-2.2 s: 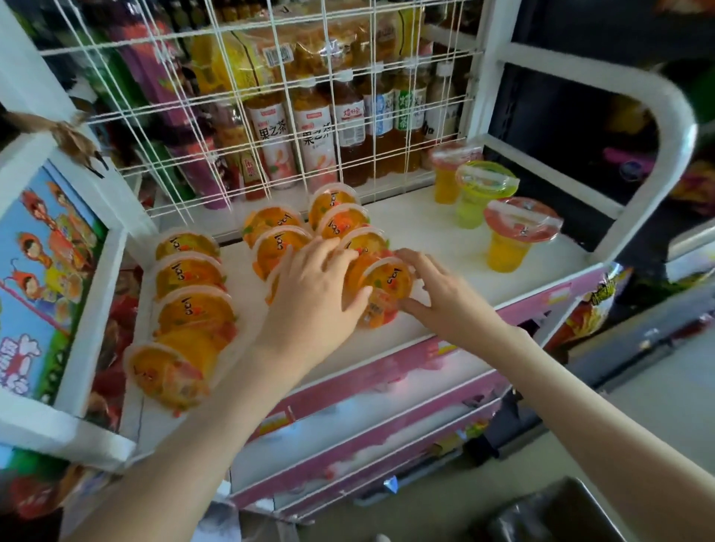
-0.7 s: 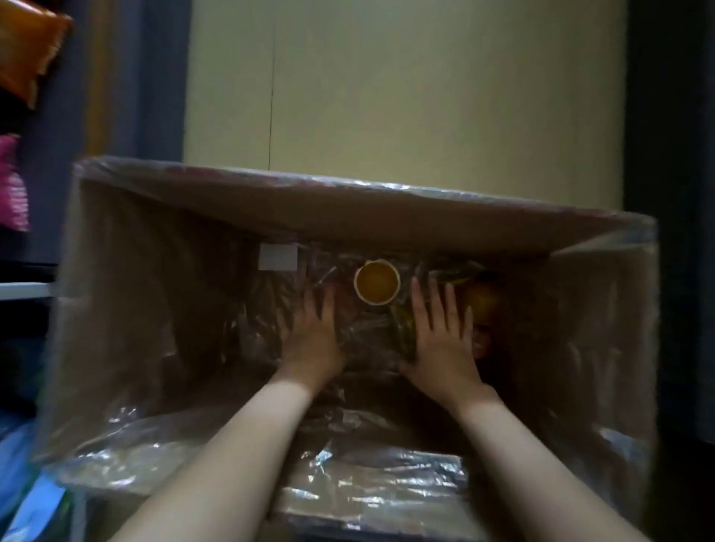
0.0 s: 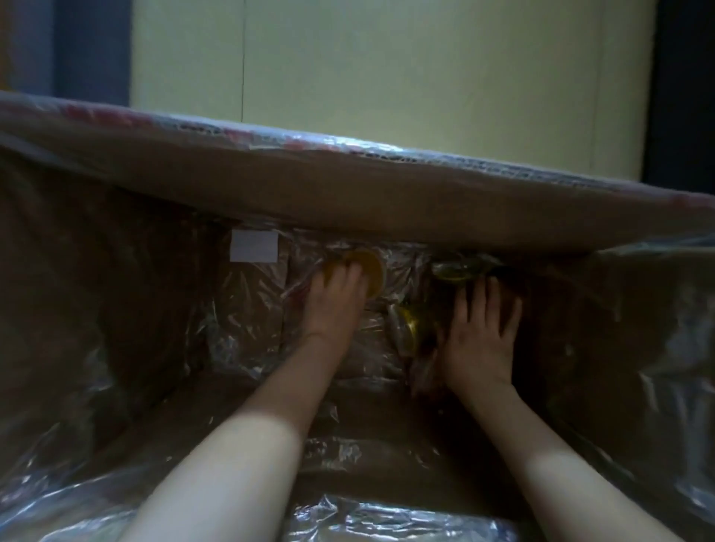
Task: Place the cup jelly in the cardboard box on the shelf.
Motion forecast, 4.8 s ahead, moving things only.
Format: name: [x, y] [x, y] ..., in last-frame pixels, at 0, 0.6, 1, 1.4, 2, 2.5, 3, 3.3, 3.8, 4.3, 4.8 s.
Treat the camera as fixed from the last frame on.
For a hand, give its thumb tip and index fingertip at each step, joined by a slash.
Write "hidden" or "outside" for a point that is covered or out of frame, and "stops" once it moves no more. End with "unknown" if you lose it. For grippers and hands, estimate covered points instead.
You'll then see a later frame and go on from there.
orange fruit jelly bowl: [463, 305] [434, 305] [384, 299] [366, 312] [336, 330] [276, 319] [291, 358] [298, 346] [266, 320] hidden hidden
red-lidded yellow jelly cup: [482, 345] [482, 345] [482, 345] [467, 341] [444, 335] [395, 333] [356, 360] [366, 366] hidden hidden hidden
left hand: [352, 286]/[367, 264] [364, 326]/[352, 268] [403, 306]/[394, 291] [386, 333]/[345, 280] [357, 347]/[308, 297] [303, 335]/[240, 288] [301, 380]/[276, 321] [303, 367]/[284, 305] [292, 350]/[247, 287] unknown
right hand: [435, 329]/[461, 277] [445, 366]/[458, 294] [376, 331]/[401, 268] [421, 370]/[440, 309] [446, 358]/[448, 295] [394, 358]/[407, 286] [382, 408]/[367, 326] [374, 377]/[365, 318] [300, 368]/[337, 291] unknown

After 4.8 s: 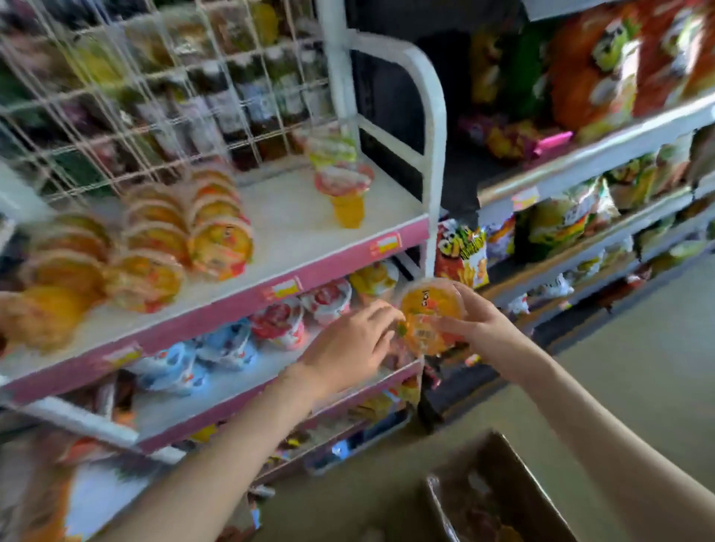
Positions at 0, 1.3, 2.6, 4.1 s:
orange fruit jelly bowl: [430, 316] [224, 267] stops
left hand: [392, 326]/[403, 313] [175, 269]/[175, 244] [444, 321]/[444, 291] [481, 524]/[491, 518]
right hand: [428, 322]/[423, 291] [240, 266]/[202, 249] [459, 318]/[462, 278] outside

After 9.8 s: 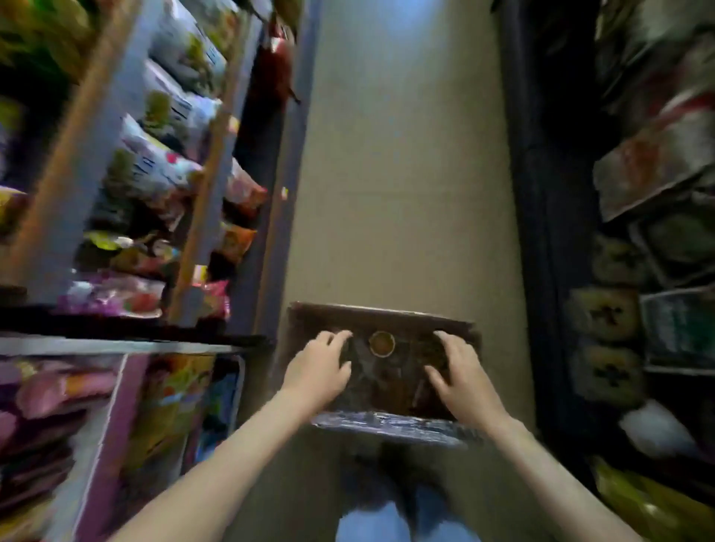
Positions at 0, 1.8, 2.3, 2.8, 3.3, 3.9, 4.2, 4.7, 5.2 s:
left hand: [353, 358]/[350, 326] [243, 330]/[256, 332] unknown
right hand: [424, 367]/[432, 330] [331, 386]/[330, 306] unknown

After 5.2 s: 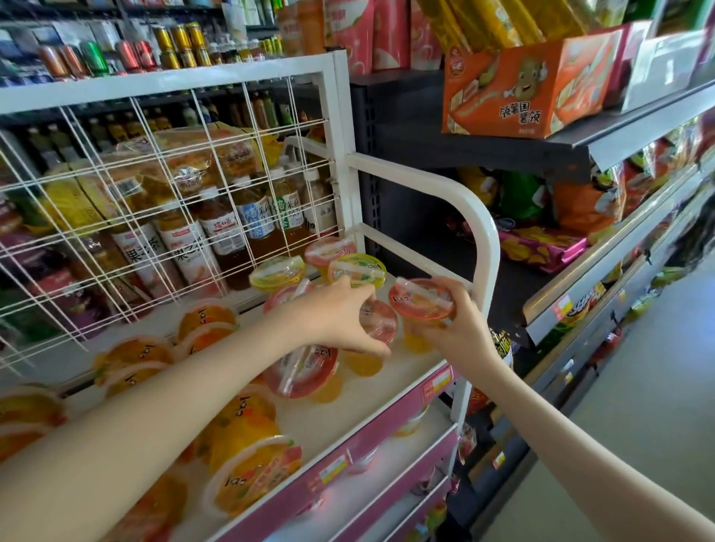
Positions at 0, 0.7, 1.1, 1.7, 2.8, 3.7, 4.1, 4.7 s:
tall orange jelly cup: outside outside outside outside outside outside [507, 282] [251, 203]
green jelly cup: hidden hidden hidden hidden outside outside [649, 273] [345, 212]
left hand: [395, 354]/[375, 294] [455, 326]/[448, 282] outside outside outside outside [552, 319]/[494, 253] [292, 212]/[269, 189]
right hand: [405, 326]/[428, 279] [447, 355]/[470, 296] [706, 527]/outside outside outside outside [644, 351]/[640, 191] [327, 215]/[344, 178]

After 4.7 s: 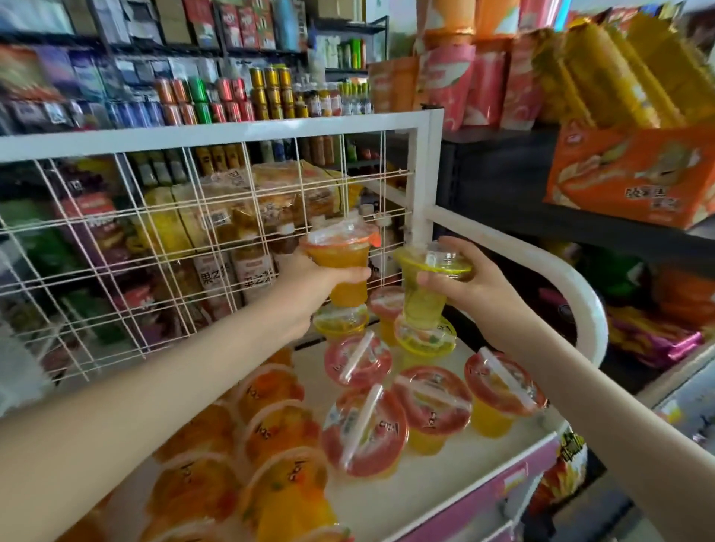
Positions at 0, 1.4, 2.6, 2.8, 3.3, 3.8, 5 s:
tall orange jelly cup: [341, 257] [410, 296] [391, 295] [390, 294] [382, 294] [384, 295] [402, 291]
green jelly cup: [430, 275] [473, 287] [450, 325] [451, 327] [457, 331] [445, 333] [446, 335]
pink-lidded orange jelly cup: [389, 305] [389, 305] [389, 305] [389, 305] [389, 305] [389, 305] [428, 269]
left hand: [376, 268]/[355, 242] [436, 308]/[434, 296] [414, 299]/[405, 293] [414, 299]/[404, 296] [407, 301]/[397, 307] [411, 303]/[387, 285] [428, 311]/[404, 287]
right hand: [415, 279]/[431, 237] [459, 288]/[490, 243] [450, 342]/[443, 303] [447, 348]/[443, 308] [457, 351]/[446, 310] [441, 335]/[432, 297] [421, 293]/[431, 238]

